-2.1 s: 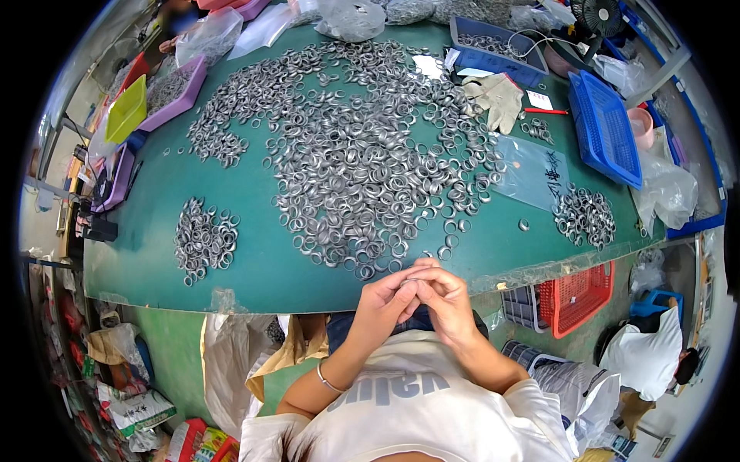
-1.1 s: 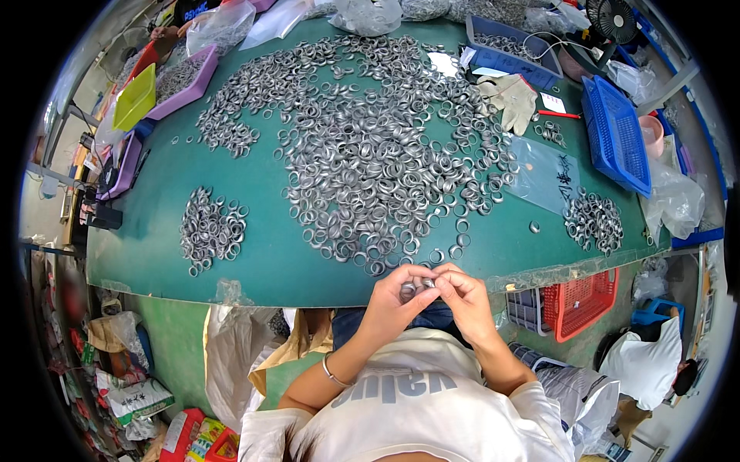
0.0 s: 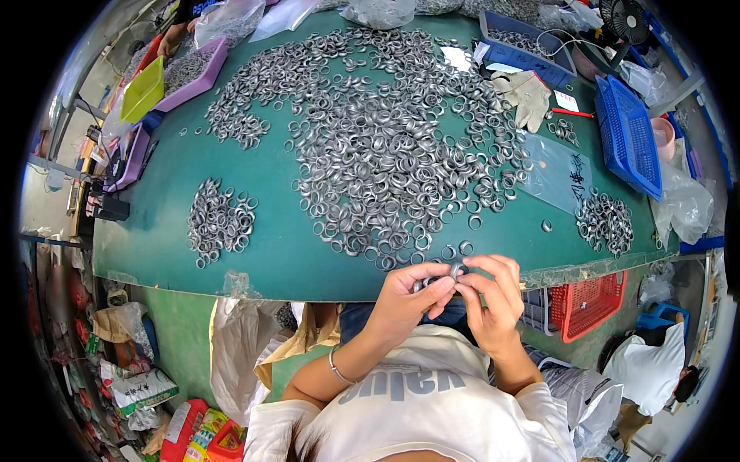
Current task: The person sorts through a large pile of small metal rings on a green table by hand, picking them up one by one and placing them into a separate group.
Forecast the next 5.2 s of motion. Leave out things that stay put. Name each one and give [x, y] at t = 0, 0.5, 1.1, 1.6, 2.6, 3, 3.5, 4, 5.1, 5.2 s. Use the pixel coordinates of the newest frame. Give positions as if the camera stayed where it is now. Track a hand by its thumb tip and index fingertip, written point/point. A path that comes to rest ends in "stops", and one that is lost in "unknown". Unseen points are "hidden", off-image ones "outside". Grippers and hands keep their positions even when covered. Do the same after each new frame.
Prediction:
handful of metal rings: [428, 283] hidden hidden hidden hidden hidden hidden hidden hidden [421, 268]
silver metal ring: [474, 222] [476, 220] [500, 100] hidden hidden hidden hidden hidden hidden hidden
silver metal ring: hidden hidden hidden [475, 218] [578, 206] hidden hidden hidden hidden hidden
silver metal ring: hidden hidden hidden hidden hidden hidden [490, 186] [489, 182] [443, 258] hidden
left hand: [447, 281]/[457, 273] [417, 259]/[431, 255] [406, 247]/[422, 242] [417, 266]/[430, 254] [416, 277]/[426, 266] [424, 279]/[436, 272] [425, 274]/[438, 268] [421, 275]/[434, 267] [436, 261]/[446, 248] [427, 256]/[439, 246]
right hand: [459, 284]/[465, 276] [486, 225]/[487, 223] [507, 102]/[500, 97] [479, 221]/[481, 208] [576, 206]/[580, 209] [540, 205]/[543, 200] [493, 192]/[495, 186] [493, 186]/[495, 182] [449, 274]/[452, 266] [463, 257]/[465, 250]

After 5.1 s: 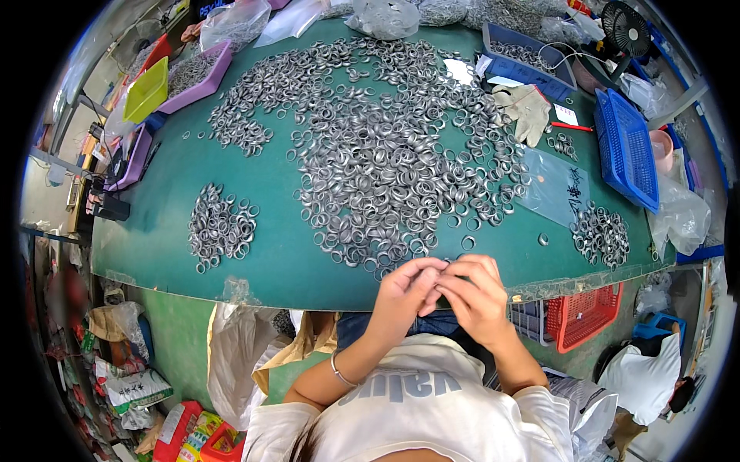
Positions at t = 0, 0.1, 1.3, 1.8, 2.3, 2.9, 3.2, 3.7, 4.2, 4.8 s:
silver metal ring: hidden hidden [483, 196] [440, 263] hidden hidden hidden hidden hidden hidden
silver metal ring: hidden hidden hidden hidden [463, 198] [446, 257] [435, 268] hidden hidden hidden
silver metal ring: hidden hidden hidden hidden hidden hidden hidden [458, 211] [437, 266] hidden
right hand: [445, 286]/[448, 279] [460, 271]/[462, 263] [486, 198]/[490, 191] [448, 274]/[448, 266] [463, 200]/[471, 204] [454, 260]/[450, 258] [447, 274]/[447, 264] [463, 210]/[461, 216] [448, 269]/[446, 261] [457, 190]/[464, 196]

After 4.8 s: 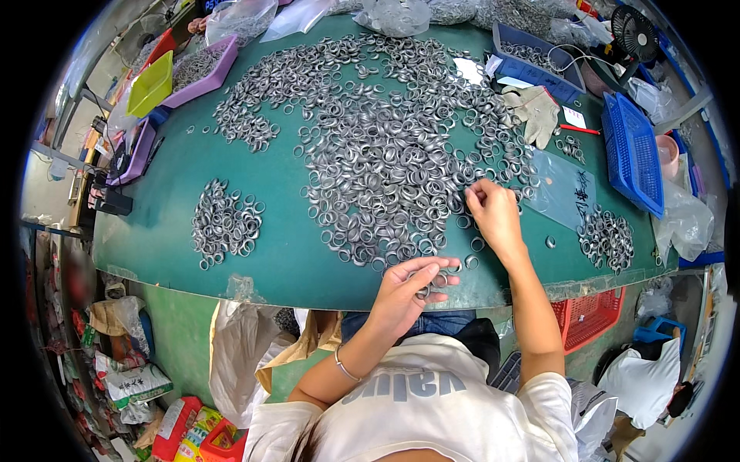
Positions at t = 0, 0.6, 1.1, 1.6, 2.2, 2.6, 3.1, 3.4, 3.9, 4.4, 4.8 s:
silver metal ring: [468, 192] [447, 267] hidden hidden hidden hidden hidden hidden hidden hidden hidden
silver metal ring: hidden hidden [462, 200] [455, 254] hidden hidden hidden hidden hidden hidden hidden
silver metal ring: hidden hidden hidden hidden [453, 209] [462, 247] hidden hidden hidden hidden hidden
silver metal ring: hidden hidden hidden hidden hidden hidden hidden [455, 210] [460, 251] [453, 269] hidden
right hand: [466, 190]/[473, 197] [457, 274]/[455, 267] [467, 201]/[469, 196] [464, 254]/[456, 255] [460, 212]/[463, 205] [471, 251]/[462, 249] [459, 252]/[460, 246] [462, 214]/[464, 209] [472, 246]/[462, 251] [467, 270]/[472, 260] [547, 246]/[554, 242]

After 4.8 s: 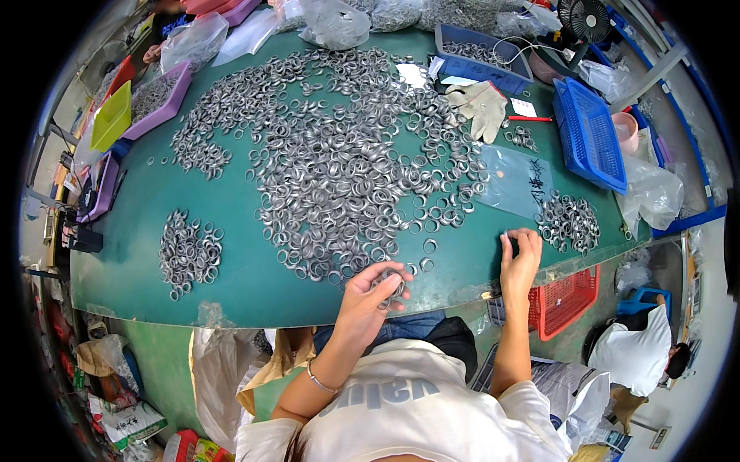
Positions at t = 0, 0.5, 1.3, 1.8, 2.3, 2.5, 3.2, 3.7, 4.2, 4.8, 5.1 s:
silver metal ring: [505, 237] [450, 261] [413, 324] [406, 331] [421, 282] [428, 253] [413, 195] [396, 174] [397, 181] stops
handful of metal rings: [388, 286] [389, 288] [378, 323] [379, 329] [382, 293] [382, 276] [388, 223] [374, 195] [374, 202] [377, 207] [377, 208]
left hand: [394, 277]/[400, 266] [400, 282]/[404, 268] [403, 331]/[407, 307] [404, 322]/[402, 312] [406, 286]/[407, 273] [404, 273]/[405, 256] [409, 223]/[407, 191] [395, 197]/[396, 177] [393, 204]/[393, 180] stops
right hand: [505, 238]/[512, 233] [466, 262]/[452, 254] [429, 307]/[416, 305] [419, 316]/[411, 311] [422, 280]/[410, 274] [426, 254]/[409, 248] [415, 203]/[411, 194] [409, 184]/[404, 173] [405, 192]/[401, 180] stops

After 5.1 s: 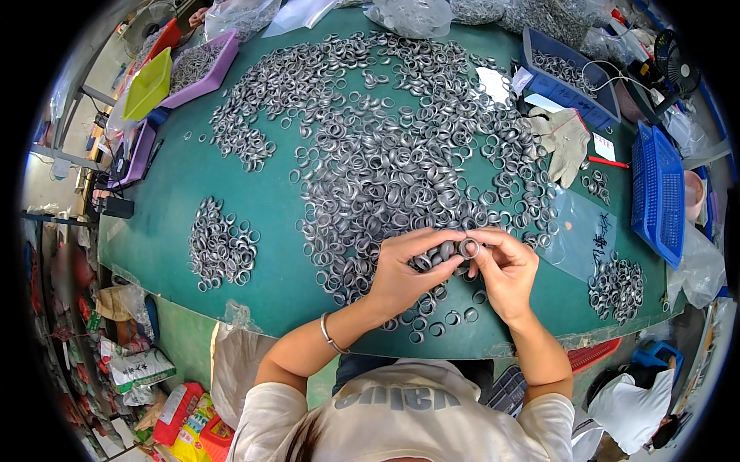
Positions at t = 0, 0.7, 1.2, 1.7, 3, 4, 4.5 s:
silver metal ring: [468, 248] [464, 244] [465, 246] [548, 152] hidden hidden hidden
handful of metal rings: [435, 256] [430, 249] [430, 247] [430, 245] [409, 280] hidden hidden
silver metal ring: hidden hidden hidden hidden [474, 225] [448, 323] hidden
left hand: [455, 261]/[460, 234] [451, 255]/[460, 240] [451, 253]/[460, 245] [450, 251]/[456, 232] [405, 254]/[413, 256] [357, 350]/[353, 325] [418, 336]/[430, 331]
right hand: [473, 247]/[468, 232] [473, 244]/[467, 232] [472, 247]/[466, 236] [546, 144]/[544, 142] [477, 235]/[480, 216] [463, 325]/[445, 324] [472, 292]/[475, 284]

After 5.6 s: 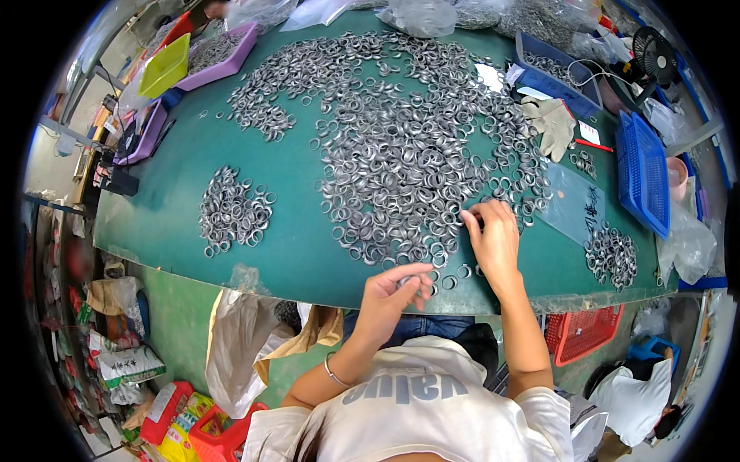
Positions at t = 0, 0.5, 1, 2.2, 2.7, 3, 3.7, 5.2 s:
small bunch of metal rings: [407, 282] [389, 278] [382, 284] [381, 283] [246, 215] [254, 215] [271, 218] [271, 218]
silver metal ring: hidden [465, 220] [447, 242] hidden hidden hidden hidden hidden
silver metal ring: hidden hidden hidden hidden [432, 218] [456, 222] hidden hidden
silver metal ring: hidden hidden hidden hidden hidden hidden [439, 226] [412, 284]
left hand: [417, 278]/[427, 265] [401, 277]/[409, 264] [393, 281]/[403, 266] [398, 279]/[404, 268] [264, 226]/[259, 203] [274, 229]/[267, 199] [391, 283]/[404, 274] [404, 270]/[426, 270]
right hand: [471, 218]/[475, 217] [468, 223]/[471, 221] [450, 246]/[453, 244] [407, 288]/[406, 276] [436, 220]/[439, 216] [460, 223]/[458, 222] [445, 228]/[447, 222] [440, 269]/[440, 265]

